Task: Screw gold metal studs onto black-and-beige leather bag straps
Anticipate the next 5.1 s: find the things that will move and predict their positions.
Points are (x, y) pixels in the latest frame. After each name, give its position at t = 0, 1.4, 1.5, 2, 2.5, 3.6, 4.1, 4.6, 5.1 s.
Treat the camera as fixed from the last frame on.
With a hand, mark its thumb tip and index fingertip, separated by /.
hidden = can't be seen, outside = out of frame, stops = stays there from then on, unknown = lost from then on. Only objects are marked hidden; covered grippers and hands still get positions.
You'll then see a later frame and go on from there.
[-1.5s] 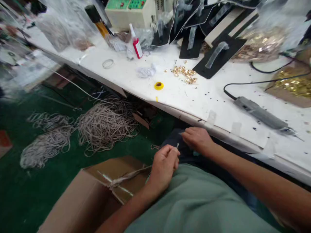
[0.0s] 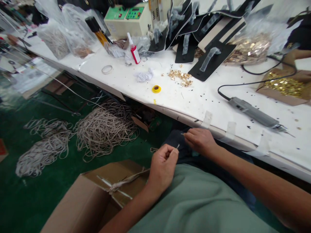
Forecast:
small pale-handled screwdriver: (175, 150) (177, 148) (176, 150) (178, 146) (175, 152) (178, 156) (179, 154) (182, 148) (179, 155)
small silvery metal piece: (183, 134) (181, 146) (180, 147) (186, 139) (189, 138) (192, 140) (191, 138) (191, 138) (185, 143)
left hand: (176, 148)/(176, 155) (178, 145)/(179, 156) (179, 146)/(180, 155) (180, 144)/(181, 150) (181, 147)/(182, 152) (181, 152)/(184, 155) (182, 150)/(184, 154) (184, 146)/(182, 151) (186, 146)/(182, 151)
right hand: (184, 137)/(186, 141) (185, 149)/(185, 151) (184, 150)/(183, 152) (190, 143)/(190, 144) (193, 140)/(193, 143) (195, 141)/(196, 145) (195, 140)/(195, 144) (195, 141)/(194, 143) (188, 147)/(188, 150)

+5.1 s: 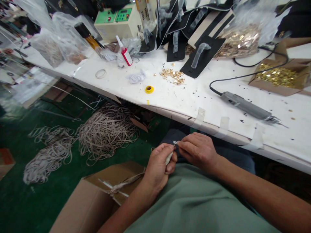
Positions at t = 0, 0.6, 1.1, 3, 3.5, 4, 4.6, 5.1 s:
small pale-handled screwdriver: (170, 155) (169, 156) (169, 155) hidden hidden (172, 118) (200, 72) (197, 73)
small silvery metal piece: (175, 142) (176, 141) (179, 135) hidden hidden hidden hidden hidden
right hand: (179, 146)/(179, 149) (180, 143)/(180, 146) (182, 138)/(181, 141) (142, 81)/(144, 82) (145, 120)/(146, 122) (170, 125)/(165, 116) (194, 68)/(195, 73) (192, 69)/(192, 74)

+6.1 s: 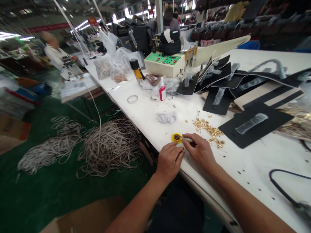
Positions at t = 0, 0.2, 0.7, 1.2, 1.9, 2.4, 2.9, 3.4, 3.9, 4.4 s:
small pale-handled screwdriver: (189, 140) (188, 141) (192, 138) (195, 140) (193, 141) (194, 142) (207, 139) (261, 139) (251, 142) (225, 154)
gold metal stud: hidden hidden hidden hidden hidden hidden hidden hidden (214, 142) (204, 158)
left hand: (183, 153)/(185, 151) (183, 152)/(186, 150) (182, 151)/(181, 145) (183, 150)/(181, 148) stops
right hand: (184, 140)/(183, 137) (184, 141)/(183, 138) (188, 137)/(189, 136) (194, 138)/(194, 140) (191, 138)/(191, 141) (189, 139)/(190, 143) (209, 133)/(207, 140) (264, 134)/(257, 139) (256, 138)/(249, 140) (223, 149)/(222, 154)

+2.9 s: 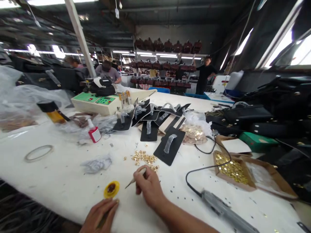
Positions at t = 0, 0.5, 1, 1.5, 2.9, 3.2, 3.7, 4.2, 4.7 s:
small pale-handled screwdriver: (137, 178) (174, 158) (169, 163) (153, 186) (164, 170) (172, 162) (175, 160) (151, 179) (126, 187)
gold metal stud: hidden hidden (151, 174) (144, 200) (135, 206) (132, 206) (127, 205) stops
gold metal stud: hidden hidden hidden hidden hidden hidden hidden (136, 206) (112, 208)
right hand: (136, 171)/(139, 178) (173, 154)/(172, 158) (169, 159)/(169, 162) (150, 182)/(152, 186) (162, 165)/(163, 170) (172, 157)/(171, 162) (174, 156)/(173, 161) (149, 178)/(149, 175) (120, 190)/(122, 189)

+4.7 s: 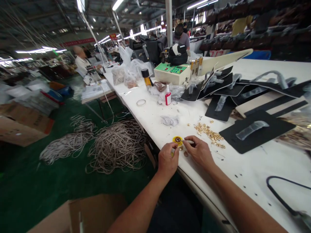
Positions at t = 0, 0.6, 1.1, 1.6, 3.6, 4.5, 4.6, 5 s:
small pale-handled screwdriver: (189, 142) (193, 142) (192, 142) (191, 143) (216, 136) (198, 145) stops
gold metal stud: hidden hidden hidden hidden (192, 149) (185, 150) stops
left hand: (177, 149)/(179, 145) (178, 148)/(176, 144) (179, 148)/(178, 146) (179, 148)/(180, 146) (196, 152)/(192, 148) (187, 153)/(181, 143) stops
right hand: (184, 141)/(184, 141) (190, 140)/(190, 140) (190, 140)/(189, 142) (188, 142)/(187, 143) (214, 135)/(210, 138) (196, 142)/(195, 145) (196, 142)/(195, 145) (194, 144)/(195, 147)

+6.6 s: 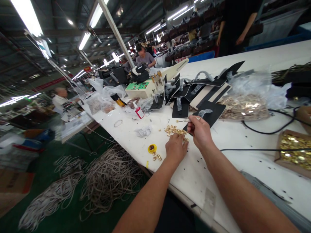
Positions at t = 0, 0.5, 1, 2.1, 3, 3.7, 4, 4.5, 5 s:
small pale-handled screwdriver: (189, 120) (179, 127) (159, 146) (155, 147) (155, 148) (174, 128) (189, 119) (190, 113) (191, 113)
gold metal stud: hidden (179, 145) (146, 153) (150, 153) (151, 154) (154, 156) (156, 157) hidden hidden
left hand: (187, 141)/(186, 137) (177, 148)/(178, 145) (146, 156)/(146, 152) (150, 155)/(149, 153) (150, 155)/(150, 153) (152, 158)/(153, 158) (156, 159)/(157, 159) (172, 150)/(173, 146) (183, 139)/(185, 143)
right hand: (189, 115)/(191, 119) (174, 126)/(175, 127) (155, 148)/(157, 145) (152, 147)/(155, 146) (151, 151)/(153, 149) (172, 126)/(174, 127) (185, 115)/(186, 117) (188, 110)/(186, 112) (189, 110)/(188, 112)

